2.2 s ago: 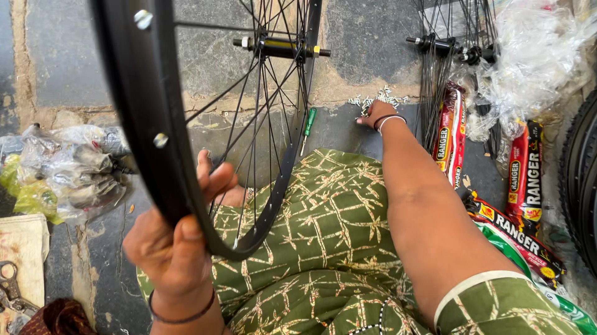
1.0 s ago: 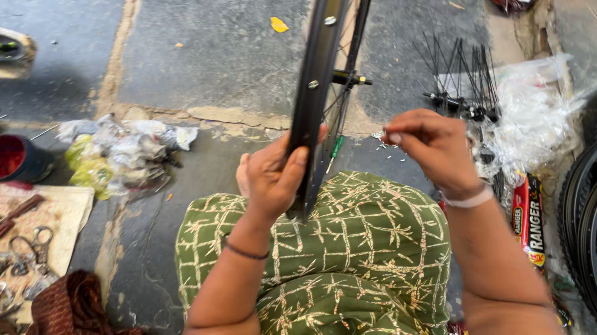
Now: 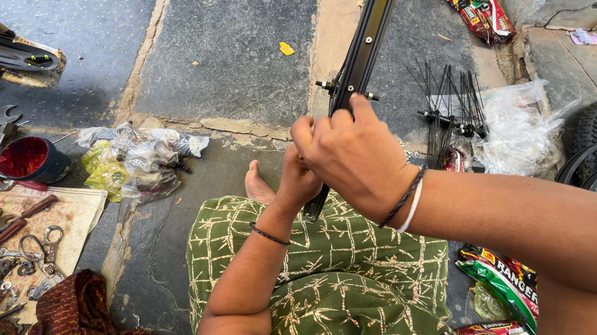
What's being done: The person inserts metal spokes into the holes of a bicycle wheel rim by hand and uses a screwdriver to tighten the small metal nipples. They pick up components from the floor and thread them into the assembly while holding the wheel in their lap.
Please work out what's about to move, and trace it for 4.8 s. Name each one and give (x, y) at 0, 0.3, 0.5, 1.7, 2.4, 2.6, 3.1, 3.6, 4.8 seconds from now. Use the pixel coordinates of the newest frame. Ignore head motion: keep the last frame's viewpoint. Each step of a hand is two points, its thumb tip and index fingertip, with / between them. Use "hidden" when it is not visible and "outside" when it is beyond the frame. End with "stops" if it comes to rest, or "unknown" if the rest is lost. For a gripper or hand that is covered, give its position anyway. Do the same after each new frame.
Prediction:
left hand: (333, 155)/(331, 149) (331, 155)/(319, 135) (330, 157)/(328, 151) (323, 139)/(319, 134) (320, 143)/(321, 136) (316, 142)/(313, 135) (319, 145)/(320, 136) (316, 146)/(301, 133) (311, 172)/(315, 155)
right hand: (317, 143)/(315, 123) (313, 145)/(313, 122) (313, 148)/(314, 130) (326, 138)/(316, 126) (329, 145)/(321, 130) (324, 140)/(322, 136) (326, 146)/(324, 129) (321, 136)/(339, 138) (335, 106)/(346, 102)

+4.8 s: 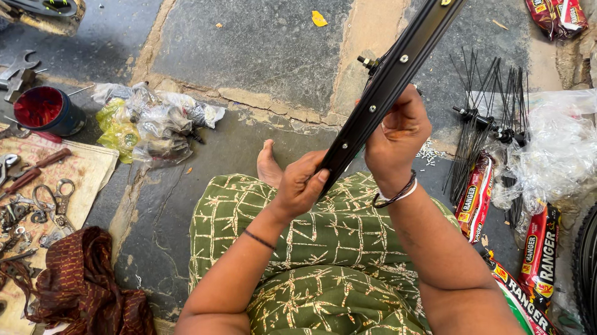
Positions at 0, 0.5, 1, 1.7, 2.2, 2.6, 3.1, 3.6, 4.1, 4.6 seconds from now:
black spoked bicycle wheel: (386, 82) (384, 80) (386, 75) (391, 78) (377, 74) (387, 59) (394, 61) (386, 70) stops
small silver spoke nipple: (344, 145) (345, 134) (357, 122) (365, 117) (335, 118) (343, 125) (366, 110) (377, 97) stops
left hand: (326, 171)/(334, 153) (325, 161)/(335, 150) (337, 158)/(350, 145) (345, 152)/(361, 140) (327, 152)/(341, 142) (341, 149)/(351, 145) (348, 152)/(354, 137) (358, 145)/(367, 127) (361, 147)/(364, 137) (364, 153)/(356, 140)
right hand: (365, 103)/(378, 100) (376, 89)/(376, 88) (373, 74)/(393, 84) (460, 91)/(473, 87) (402, 147)/(408, 140) (396, 144)/(399, 141) (420, 120)/(422, 117) (382, 160)/(375, 144) (367, 154)/(346, 122) (338, 157)/(340, 133)

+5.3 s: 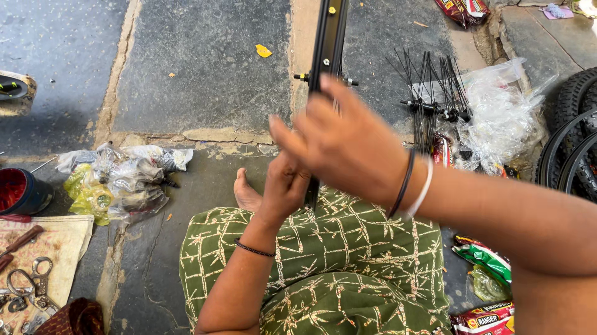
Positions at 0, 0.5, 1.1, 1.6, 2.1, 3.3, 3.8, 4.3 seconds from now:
black spoked bicycle wheel: (326, 70) (306, 114) (304, 115) (296, 112) (300, 113) (336, 73) stops
left hand: (310, 162)/(312, 155) (287, 145)/(279, 140) (290, 143)/(285, 136) (288, 142)/(281, 136) (290, 143)/(286, 136) (299, 151)/(289, 145) (296, 151)/(293, 141) (294, 152)/(296, 142)
right hand: (301, 144)/(280, 120) (281, 73)/(305, 70) (288, 70)/(306, 72) (286, 62)/(305, 68) (289, 63)/(307, 68) (300, 144)/(302, 143) (302, 144)/(304, 138) (306, 151)/(296, 132)

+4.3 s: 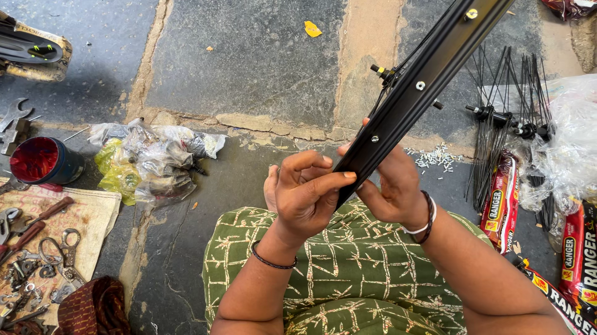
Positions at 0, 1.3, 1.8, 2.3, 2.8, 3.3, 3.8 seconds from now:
black spoked bicycle wheel: (410, 91) (412, 91) (405, 88) (400, 86) (400, 87) (383, 77) (378, 83)
small silver spoke nipple: (374, 139) (377, 138) (370, 136) (367, 132) (364, 133) (332, 88) hidden
small silver spoke nipple: hidden hidden (347, 175) (345, 172) (341, 171) (316, 126) hidden
left hand: (342, 179)/(347, 170) (340, 180)/(344, 173) (337, 179)/(328, 181) (334, 179)/(327, 183) (333, 182)/(322, 175) (327, 155)/(301, 129) (326, 148)/(297, 120)
right hand: (355, 176)/(348, 156) (344, 167)/(366, 168) (350, 164)/(353, 166) (339, 163)/(337, 149) (341, 160)/(350, 165) (345, 148)/(364, 129) (356, 171)/(359, 159)

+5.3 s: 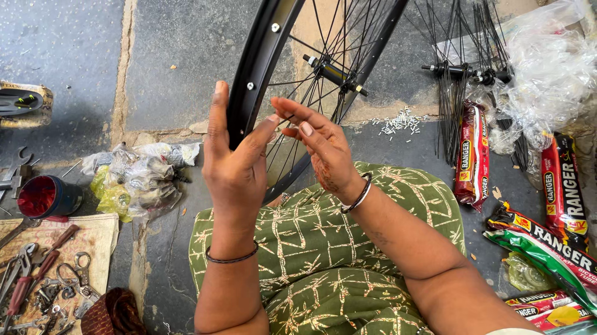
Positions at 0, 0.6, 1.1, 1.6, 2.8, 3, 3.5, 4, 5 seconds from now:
black spoked bicycle wheel: (312, 79) (299, 84) (294, 82) (292, 82) (296, 86) (303, 83) (295, 90) (294, 91) (294, 98)
left hand: (264, 130)/(273, 113) (267, 126)/(264, 123) (272, 121)/(264, 121) (266, 120)/(260, 120) (270, 128)/(263, 128) (281, 135)/(274, 133) (256, 143)/(256, 113) (261, 151)/(267, 127) (262, 164)/(275, 140)
right hand: (304, 124)/(283, 101) (293, 149)/(288, 136) (322, 93)/(329, 87) (327, 100)/(334, 91) (292, 144)/(288, 142) (310, 110)/(303, 109) (293, 117)/(285, 111) (287, 125)/(283, 118) (292, 180)/(285, 178)

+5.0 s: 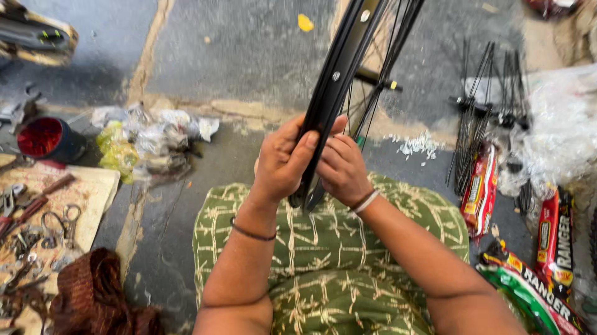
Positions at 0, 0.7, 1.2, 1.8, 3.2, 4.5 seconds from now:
left hand: (314, 135)/(330, 115) (329, 138)/(339, 112) (326, 144)/(338, 123) (304, 153)/(315, 134) (333, 141)/(347, 120) (338, 159)/(335, 150)
right hand: (319, 164)/(314, 160) (334, 147)/(321, 147) (335, 157)/(332, 146) (410, 139)/(413, 137) (396, 171)/(377, 165) (313, 167)/(319, 157)

